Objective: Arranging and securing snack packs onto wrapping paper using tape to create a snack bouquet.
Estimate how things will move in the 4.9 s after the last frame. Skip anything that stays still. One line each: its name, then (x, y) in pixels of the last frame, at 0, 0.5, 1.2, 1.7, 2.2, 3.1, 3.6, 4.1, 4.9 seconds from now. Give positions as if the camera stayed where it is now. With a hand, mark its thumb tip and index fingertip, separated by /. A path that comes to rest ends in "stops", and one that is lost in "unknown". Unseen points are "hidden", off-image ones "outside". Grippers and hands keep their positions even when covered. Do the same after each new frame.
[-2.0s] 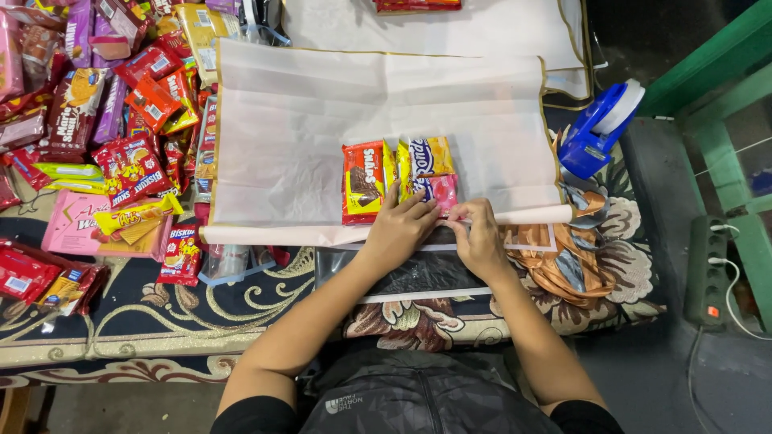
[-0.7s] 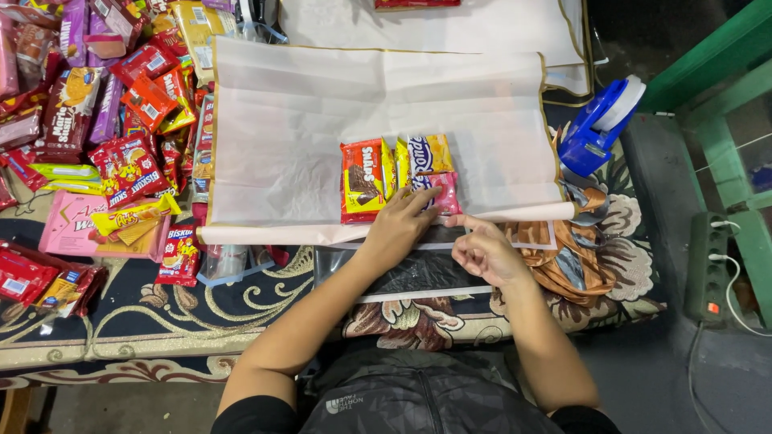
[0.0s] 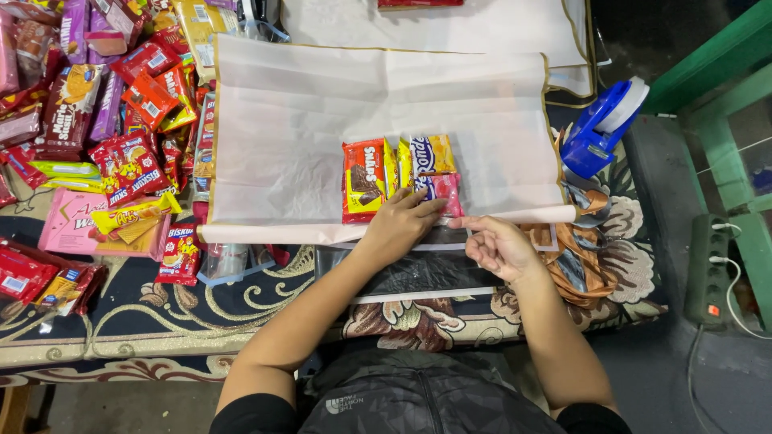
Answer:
left hand: (435, 215)/(438, 214) (435, 217)/(440, 215) (434, 215)/(440, 215) (434, 214)/(439, 212) (436, 216)/(442, 212) (417, 235)/(413, 183) (375, 236)/(359, 215) (358, 231)/(354, 231) (352, 223)/(345, 223)
right hand: (472, 222)/(454, 221) (478, 222)/(452, 223) (457, 230)/(449, 228) (455, 225)/(465, 222) (448, 228)/(458, 194) (420, 206)/(413, 175) (360, 180)/(361, 147) (349, 178)/(360, 147) (348, 181)/(363, 149)

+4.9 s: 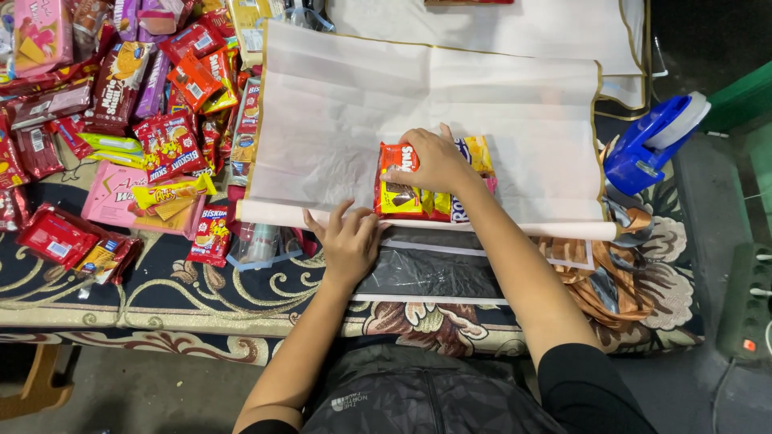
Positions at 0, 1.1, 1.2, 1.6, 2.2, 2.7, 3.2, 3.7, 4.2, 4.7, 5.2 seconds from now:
right hand: (382, 179)/(399, 147) (381, 181)/(403, 152) (382, 181)/(402, 149) (383, 181)/(403, 152) (381, 183)/(404, 154) (404, 149)/(410, 125) (467, 163)/(466, 144) (460, 178)/(459, 145) (649, 152)/(663, 145) (659, 173)/(696, 169) (664, 176)/(657, 182)

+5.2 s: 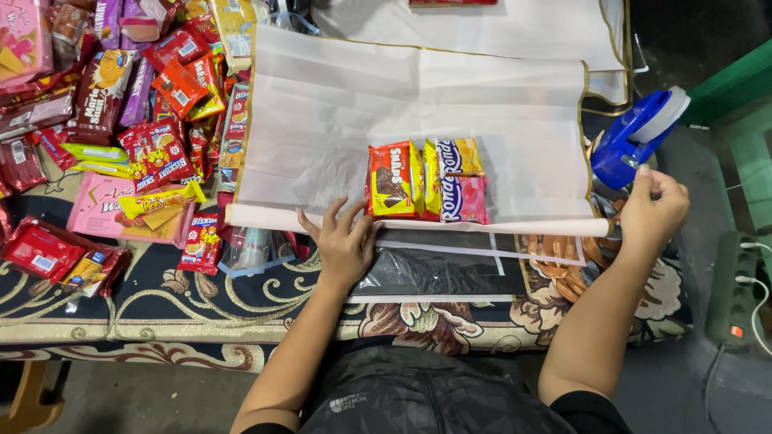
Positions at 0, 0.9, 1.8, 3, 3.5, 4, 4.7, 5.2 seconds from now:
piece of clear tape: hidden hidden (628, 173) (605, 169) (386, 216) stops
left hand: (378, 222)/(371, 222) (379, 221)/(371, 223) (379, 221)/(371, 223) (389, 225)/(368, 221) (380, 219)/(370, 221) (381, 215)/(375, 199) (383, 215)/(392, 202) (379, 214)/(394, 200)
right hand: (647, 169)/(642, 175) (644, 154)/(640, 150) (630, 184)/(631, 180) (601, 168)/(599, 169) (393, 245)/(391, 209) (397, 246)/(390, 216) (396, 252)/(389, 222) (395, 251)/(391, 223)

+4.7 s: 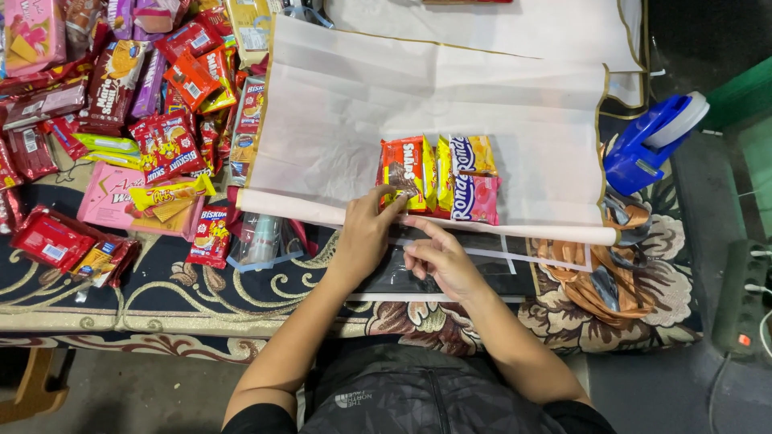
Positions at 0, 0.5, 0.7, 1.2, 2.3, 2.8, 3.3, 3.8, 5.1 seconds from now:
left hand: (396, 212)/(405, 199) (392, 211)/(406, 197) (390, 213)/(407, 198) (388, 213)/(406, 198) (390, 218)/(379, 213) (365, 220)/(359, 218) (434, 217)/(425, 166) (465, 231)/(455, 172) (466, 229)/(466, 173)
right hand: (408, 249)/(401, 219) (406, 249)/(402, 220) (404, 247)/(403, 219) (405, 242)/(407, 235) (432, 220)/(439, 217) (437, 221)/(445, 223) (487, 144)/(485, 127) (463, 152)/(470, 141) (458, 182)/(464, 143)

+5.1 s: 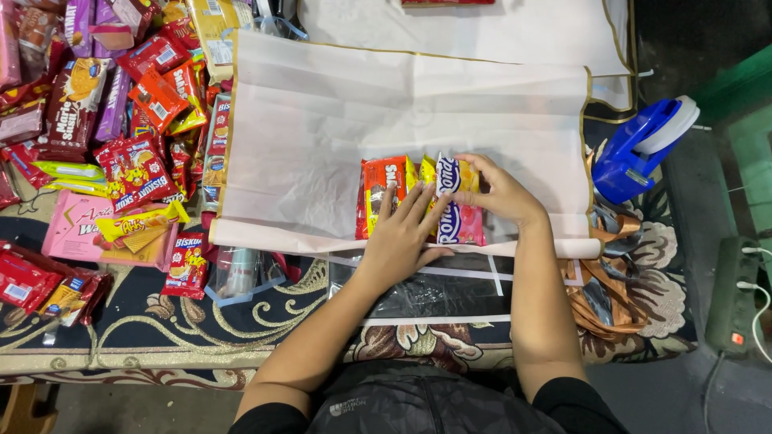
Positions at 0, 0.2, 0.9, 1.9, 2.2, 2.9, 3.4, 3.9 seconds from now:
white wrapping paper with gold trim: (410, 153) (410, 154) (411, 154) (406, 174) (407, 189) (412, 196) stops
left hand: (455, 251)/(453, 194) (454, 250)/(451, 197) (455, 249)/(450, 198) (451, 244)/(446, 197) (446, 245)/(443, 211) (431, 265)/(410, 245) (435, 265)/(409, 237) (429, 234)/(432, 226)
right hand: (445, 202)/(450, 159) (449, 204)/(452, 165) (456, 110)/(461, 83) (455, 147)/(446, 139) (446, 217)/(444, 210) (442, 239)/(432, 233) (438, 244)/(432, 238) (439, 251)/(430, 242)

